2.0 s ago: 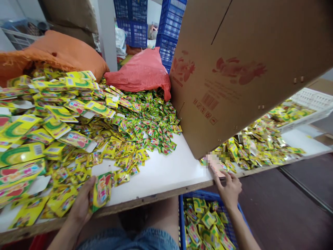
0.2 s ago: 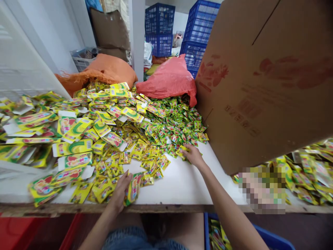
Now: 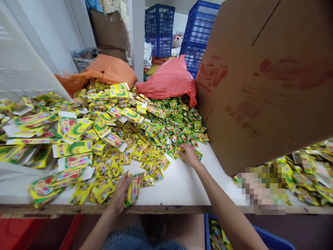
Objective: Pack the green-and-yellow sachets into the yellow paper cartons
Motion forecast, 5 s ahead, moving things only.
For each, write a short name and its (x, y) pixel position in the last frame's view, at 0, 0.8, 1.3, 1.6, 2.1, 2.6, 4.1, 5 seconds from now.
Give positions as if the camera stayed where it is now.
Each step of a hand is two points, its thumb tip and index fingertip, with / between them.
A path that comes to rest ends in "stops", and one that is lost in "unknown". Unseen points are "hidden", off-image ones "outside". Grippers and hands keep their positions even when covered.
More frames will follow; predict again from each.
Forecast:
yellow paper carton: (133, 190) (152, 188) (152, 187) (155, 188) (153, 188) (154, 190) (151, 192) (151, 190)
small bunch of green-and-yellow sachets: (182, 151) (170, 169) (168, 166) (159, 173) (155, 178) hidden hidden hidden
left hand: (132, 175)/(132, 172) (160, 186)/(159, 177) (163, 187)/(161, 181) (164, 190)/(164, 186) (164, 188)/(163, 184) (162, 188)/(163, 184) (150, 182)/(151, 180) (149, 184)/(151, 177)
right hand: (179, 151)/(179, 150) (166, 172)/(166, 164) (166, 169)/(166, 165) (162, 177)/(158, 175) (161, 176)/(160, 176) (156, 180)/(157, 181) (156, 182)/(153, 180) (222, 185)/(229, 178)

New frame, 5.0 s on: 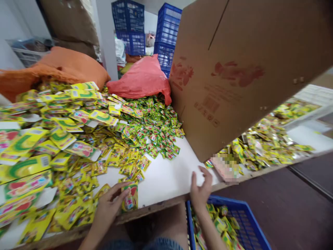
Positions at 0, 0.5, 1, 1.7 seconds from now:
right hand: (196, 174)/(200, 167) (228, 181)/(234, 177) (226, 181)/(231, 178) (225, 181)/(231, 178)

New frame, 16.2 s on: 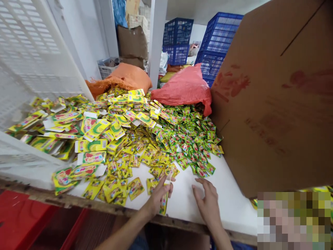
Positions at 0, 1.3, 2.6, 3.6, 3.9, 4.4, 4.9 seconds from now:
yellow paper carton: hidden (166, 195) (170, 196) (168, 194) (169, 198) (170, 201) (165, 200)
small bunch of green-and-yellow sachets: hidden (172, 171) (176, 181) hidden hidden hidden hidden
right hand: (196, 187)/(197, 181) (171, 170)/(173, 168) (174, 178)/(177, 181) (171, 194)/(169, 192) (178, 195)/(179, 187) (178, 194)/(173, 191) (174, 194)/(170, 189)

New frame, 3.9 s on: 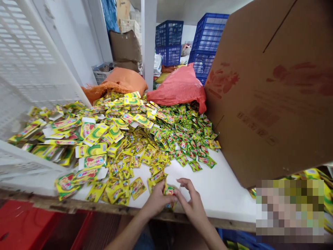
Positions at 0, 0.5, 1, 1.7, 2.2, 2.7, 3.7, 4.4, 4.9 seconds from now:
yellow paper carton: hidden hidden hidden hidden hidden (120, 144) (147, 180) (151, 181) (152, 182)
small bunch of green-and-yellow sachets: hidden hidden hidden hidden hidden hidden (166, 156) (205, 158) (198, 166)
left hand: (179, 199)/(176, 185) (171, 190)/(170, 178) (167, 188)/(169, 181) (165, 185)/(168, 184) (141, 166)/(143, 159) (119, 148)/(115, 142) (150, 177)/(150, 172) (152, 179)/(154, 173) (155, 183)/(154, 183)
right hand: (178, 190)/(179, 182) (178, 189)/(173, 186) (174, 189)/(170, 185) (172, 187)/(170, 188) unknown

